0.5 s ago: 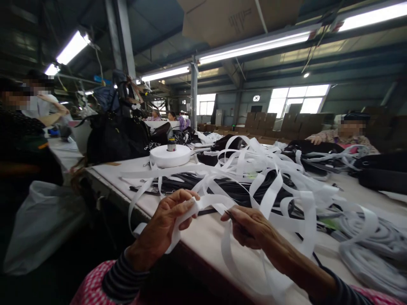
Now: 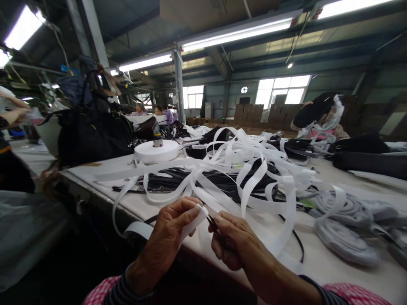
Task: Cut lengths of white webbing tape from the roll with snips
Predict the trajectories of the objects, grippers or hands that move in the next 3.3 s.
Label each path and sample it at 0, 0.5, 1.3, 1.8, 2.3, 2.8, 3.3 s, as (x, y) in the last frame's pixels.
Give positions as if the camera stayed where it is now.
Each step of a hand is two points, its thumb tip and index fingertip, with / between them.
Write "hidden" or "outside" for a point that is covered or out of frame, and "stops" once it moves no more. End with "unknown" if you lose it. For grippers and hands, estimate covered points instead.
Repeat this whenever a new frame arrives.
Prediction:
white webbing tape strip: (198, 215) (201, 221) (202, 224) (201, 223) (201, 225) (201, 230) (199, 228)
small black thread snips: (212, 223) (212, 224) (213, 227) (214, 227) (212, 230) (212, 229) (231, 212)
left hand: (202, 209)/(200, 217) (206, 214)/(204, 224) (205, 217)/(202, 225) (204, 216)/(202, 224) (208, 221)/(205, 228) (208, 225)/(205, 230) (205, 221)/(201, 228)
right hand: (214, 213)/(211, 232) (211, 212)/(211, 232) (211, 217)/(215, 235) (214, 217)/(215, 239) (211, 220)/(213, 240) (209, 217)/(216, 232) (228, 201)/(232, 218)

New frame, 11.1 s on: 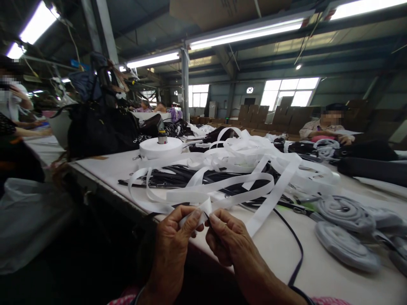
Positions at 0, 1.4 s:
right hand: (209, 212)/(209, 230) (205, 210)/(205, 223)

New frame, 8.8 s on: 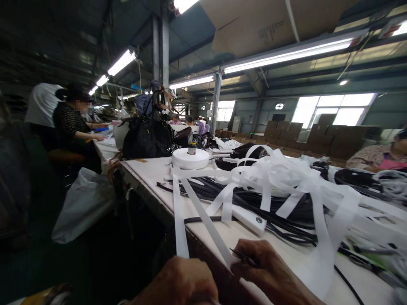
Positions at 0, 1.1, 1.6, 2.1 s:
white webbing tape strip: (213, 233) (253, 284) outside outside
small black thread snips: (243, 257) (283, 286) outside outside
left hand: (217, 301)/(213, 302) (244, 283)/(236, 279) unknown
right hand: (239, 272)/(246, 276) outside unknown

